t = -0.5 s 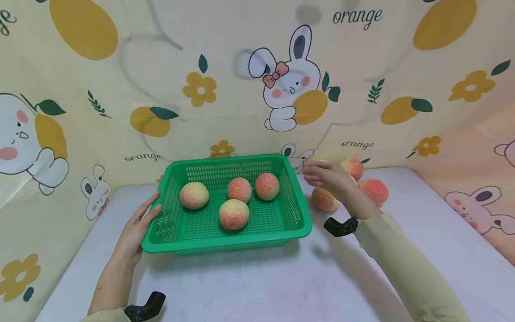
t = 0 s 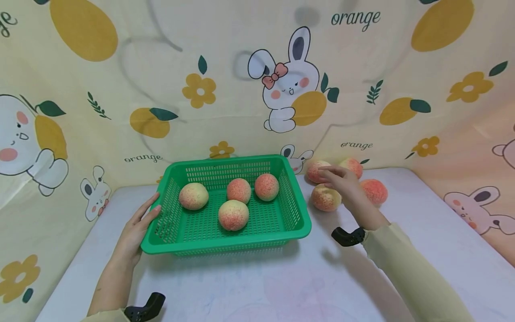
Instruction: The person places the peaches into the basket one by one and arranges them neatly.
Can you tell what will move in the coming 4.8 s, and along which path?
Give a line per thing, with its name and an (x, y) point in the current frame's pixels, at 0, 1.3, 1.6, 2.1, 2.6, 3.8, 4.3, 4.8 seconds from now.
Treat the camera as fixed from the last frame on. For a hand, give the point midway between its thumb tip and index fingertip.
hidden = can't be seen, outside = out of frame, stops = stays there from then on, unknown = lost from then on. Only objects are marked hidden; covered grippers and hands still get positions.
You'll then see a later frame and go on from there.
pink-speckled yellow peach: (326, 198) (321, 199) (318, 202) (314, 197) (316, 179) (274, 157) (249, 162) (230, 170)
right hand: (324, 169) (322, 190) (318, 192) (317, 185) (319, 166) (278, 145) (252, 151) (231, 161)

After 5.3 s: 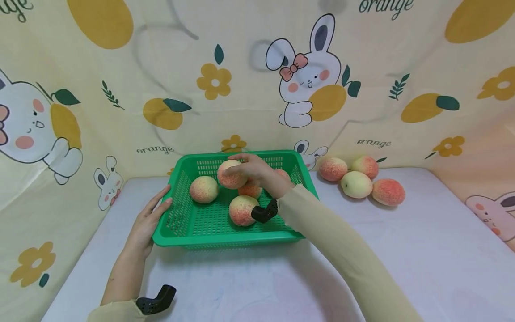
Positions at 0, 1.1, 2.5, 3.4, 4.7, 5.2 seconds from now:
pink-speckled yellow peach: (232, 174) (230, 189) stops
right hand: (230, 165) (234, 179) (324, 160) (357, 167) (352, 181) (352, 184)

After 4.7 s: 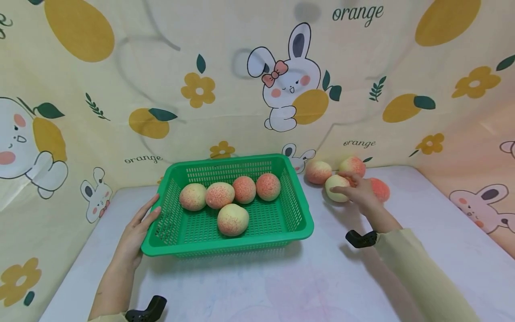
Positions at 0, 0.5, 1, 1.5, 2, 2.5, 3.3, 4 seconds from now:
pale yellow peach with red blush: (338, 188) (336, 191) (338, 191) (331, 182) (313, 175) (293, 169) (267, 183) (257, 195)
right hand: (339, 181) (339, 184) (341, 184) (335, 173) (317, 166) (296, 162) (268, 175) (257, 189)

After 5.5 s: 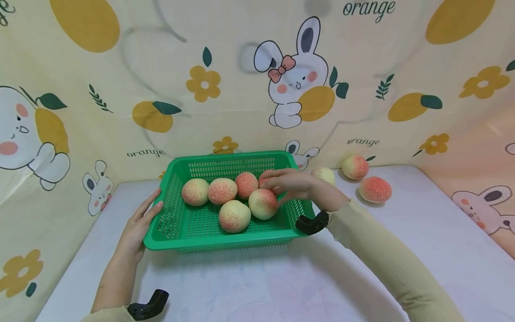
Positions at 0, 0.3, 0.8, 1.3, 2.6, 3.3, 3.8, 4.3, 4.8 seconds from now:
right hand: (266, 182) (273, 176) (296, 168) (314, 165) (332, 168) (327, 168) (326, 170) (330, 170) (332, 165)

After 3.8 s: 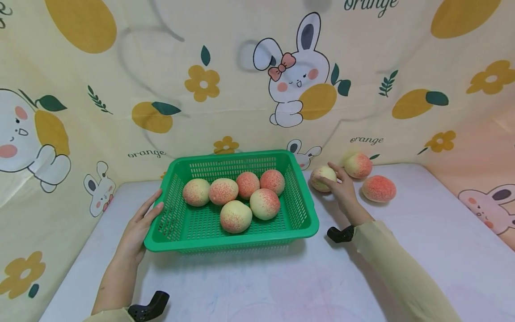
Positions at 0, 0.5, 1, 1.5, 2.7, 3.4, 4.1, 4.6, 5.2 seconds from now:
yellow-pink peach with dark stem spot: (323, 179) (325, 178) (327, 173) (322, 169) (296, 172) (283, 191) (280, 213) (282, 219) (282, 219)
right hand: (329, 169) (332, 170) (335, 164) (330, 159) (300, 163) (282, 185) (279, 210) (280, 203) (292, 180)

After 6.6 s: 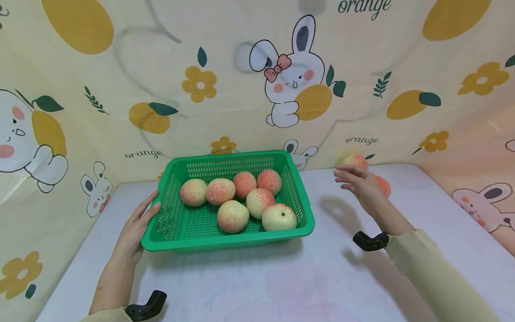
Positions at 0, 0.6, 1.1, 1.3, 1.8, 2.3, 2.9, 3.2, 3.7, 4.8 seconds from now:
mostly red peach: (380, 187) (380, 187) (380, 187) (380, 187) (374, 188) (372, 188) (352, 190) (341, 189) (328, 178) (278, 160)
right hand: (340, 170) (366, 169) (379, 169) (382, 172) (382, 177) (378, 181) (358, 183) (346, 181) (336, 171) (288, 153)

